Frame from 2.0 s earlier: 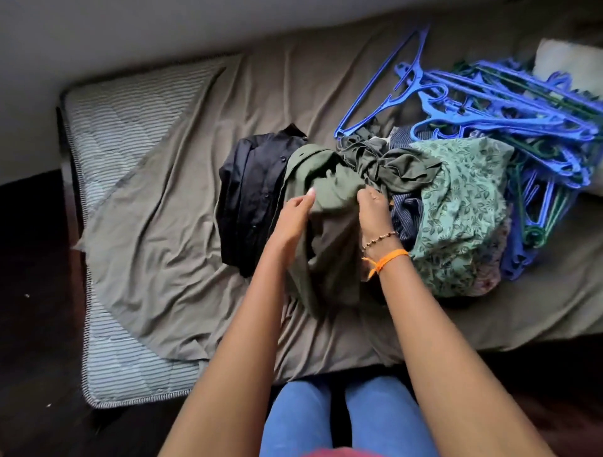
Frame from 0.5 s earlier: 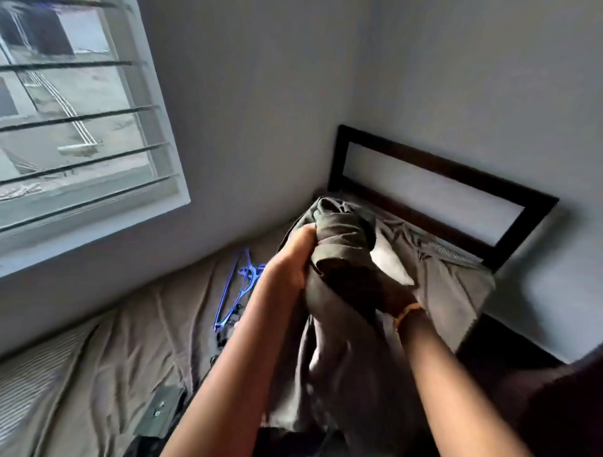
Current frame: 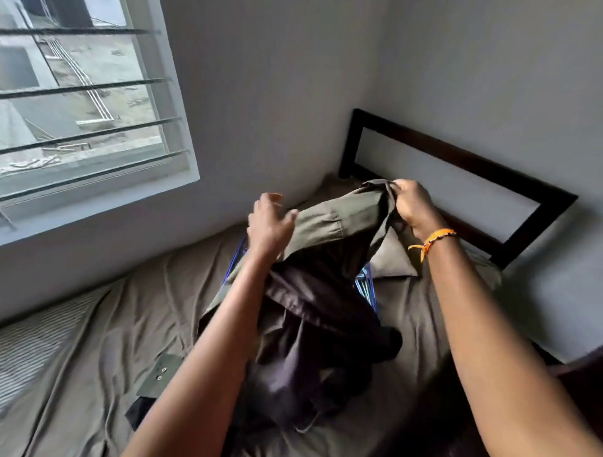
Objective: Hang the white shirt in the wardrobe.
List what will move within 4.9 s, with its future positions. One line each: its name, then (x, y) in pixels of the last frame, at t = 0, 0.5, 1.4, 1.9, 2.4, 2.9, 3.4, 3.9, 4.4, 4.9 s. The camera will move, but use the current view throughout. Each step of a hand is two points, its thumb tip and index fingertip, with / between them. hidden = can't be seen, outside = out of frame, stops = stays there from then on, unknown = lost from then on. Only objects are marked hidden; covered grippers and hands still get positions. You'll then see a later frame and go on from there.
olive green shirt: (330, 231) (332, 221) (241, 254) (314, 217) outside (453, 74) (374, 189) (383, 204) (356, 202) (324, 257)
dark purple-grey garment: (316, 349) (354, 270) stops
left hand: (298, 212)/(281, 198) (331, 183)/(329, 186) (211, 140)/(213, 146) (295, 152)/(280, 132) outside (451, 17)/(425, 16) outside (315, 45)/(317, 46) (372, 0)/(377, 9) (340, 40)/(329, 52)
right hand: (385, 187)/(383, 202) (324, 276)/(335, 248) (321, 179)/(326, 145) (356, 116)/(354, 105) outside outside (412, 72)/(432, 22) (475, 77)/(453, 46) (393, 139)/(390, 124) (338, 130)/(349, 108)

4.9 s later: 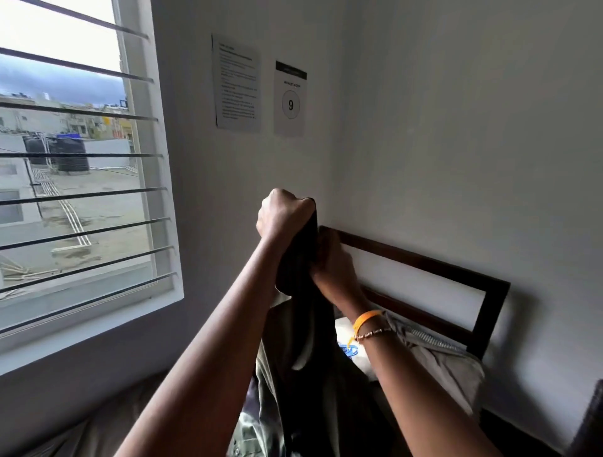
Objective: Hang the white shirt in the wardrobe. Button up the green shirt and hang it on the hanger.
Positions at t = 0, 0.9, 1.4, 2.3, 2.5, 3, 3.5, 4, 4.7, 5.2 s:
olive green shirt: (306, 353) (409, 296) (378, 364) outside outside (283, 452) outside (279, 453) (277, 447) (278, 447)
left hand: (301, 209)/(295, 217) (318, 74)/(328, 103) (318, 27)/(315, 130) outside (285, 440)/(290, 436) (280, 425)/(272, 422) (275, 438)/(271, 437) (276, 438)/(276, 436) (278, 436)/(279, 432) (278, 434)/(281, 434)
right hand: (306, 257)/(311, 242) (538, 69)/(515, 55) (481, 138)/(453, 152) (312, 448)/(315, 443) (310, 421)/(323, 419) (297, 442)/(295, 433) (302, 440)/(300, 442) (288, 437)/(289, 437) (282, 439)/(283, 437) (282, 439)/(285, 433)

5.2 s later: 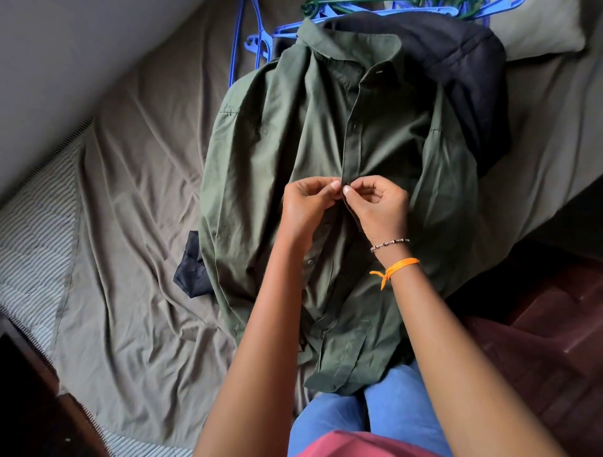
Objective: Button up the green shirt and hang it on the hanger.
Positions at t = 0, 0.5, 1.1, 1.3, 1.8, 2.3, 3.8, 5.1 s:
olive green shirt: (339, 203) (340, 202) (340, 202) (338, 205) (334, 204) (337, 212) (333, 230) (328, 257)
left hand: (339, 186)/(344, 186) (329, 200)/(335, 200) (320, 218)/(314, 219) (314, 211)/(310, 217) (324, 233)/(327, 237) (330, 251)/(334, 256) (318, 276)/(314, 271) (329, 305)/(329, 305)
right hand: (345, 189)/(350, 186) (366, 191)/(365, 189) (389, 242)/(378, 241) (355, 243)/(351, 241) (338, 243)/(339, 240) (339, 253)/(342, 250) (365, 281)/(366, 272) (335, 300)/(338, 296)

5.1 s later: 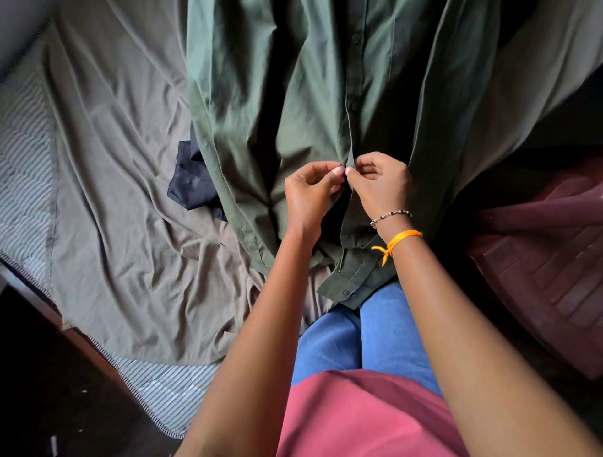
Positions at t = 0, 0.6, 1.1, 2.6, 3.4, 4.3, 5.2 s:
olive green shirt: (339, 113) (340, 114) (338, 119) (335, 148) (337, 148) (339, 156) (333, 173)
left hand: (342, 174)/(343, 170) (342, 173)/(347, 172) (337, 169)/(339, 170) (329, 209)/(328, 204) (352, 218)/(355, 213) (352, 218)/(355, 227) (318, 225)/(319, 223)
right hand: (348, 169)/(351, 166) (353, 174)/(349, 172) (348, 173)/(350, 171) (345, 204)/(348, 213) (357, 221)/(362, 216) (356, 223)/(355, 222) (368, 231)/(364, 231)

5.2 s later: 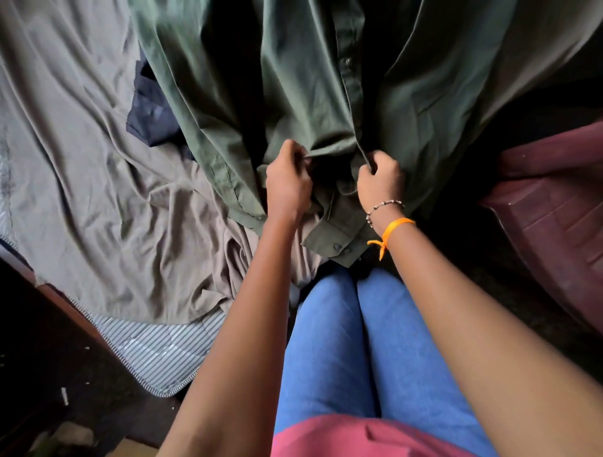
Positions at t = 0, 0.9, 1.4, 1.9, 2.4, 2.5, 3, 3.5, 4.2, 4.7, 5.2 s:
olive green shirt: (320, 90) (320, 99) (318, 115) (318, 120) (317, 126) (316, 128) (319, 129) (314, 128) (317, 118) outside outside
left hand: (301, 161)/(303, 159) (310, 197)/(314, 186) (326, 197)/(329, 196) (330, 218)/(339, 214) (334, 224)/(342, 221) (343, 226)/(345, 227) (347, 223)/(346, 222) (345, 222)/(343, 228) (336, 203)/(342, 207) (378, 27)/(394, 10) outside
right hand: (364, 170)/(360, 170) (351, 207)/(365, 203) (336, 208)/(348, 198) (353, 219)/(374, 209) (358, 230)/(371, 228) (355, 228)/(377, 231) (352, 227)/(380, 227) (343, 223)/(371, 221) (349, 204)/(367, 201) (399, 42)/(399, 37) outside

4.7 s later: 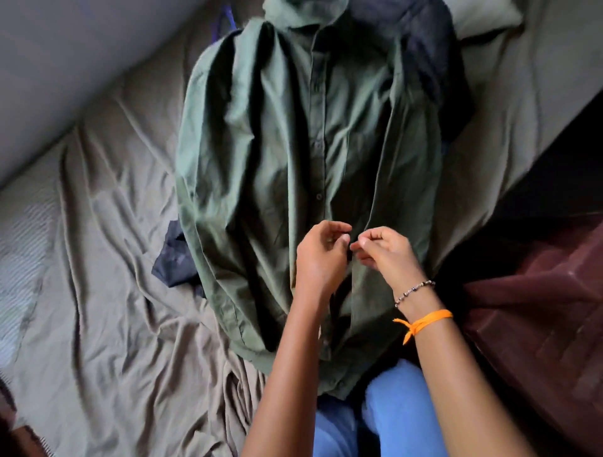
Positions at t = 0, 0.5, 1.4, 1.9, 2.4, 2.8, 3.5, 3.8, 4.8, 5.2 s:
olive green shirt: (306, 179) (306, 179) (306, 179) (306, 179) (306, 179) (315, 175) (308, 149) (313, 155) (316, 146) (303, 178)
blue plastic hanger: hidden outside outside outside outside outside outside outside (330, 12) (347, 2)
left hand: (344, 234)/(353, 227) (377, 97)/(386, 90) (378, 55)/(387, 51) (359, 28)/(362, 18) outside (300, 33)/(261, 23) outside outside outside (335, 133)/(315, 140)
right hand: (359, 238)/(358, 239) (409, 74)/(406, 72) outside (393, 46)/(388, 58) outside outside outside (368, 3)/outside outside (370, 54)/(379, 52)

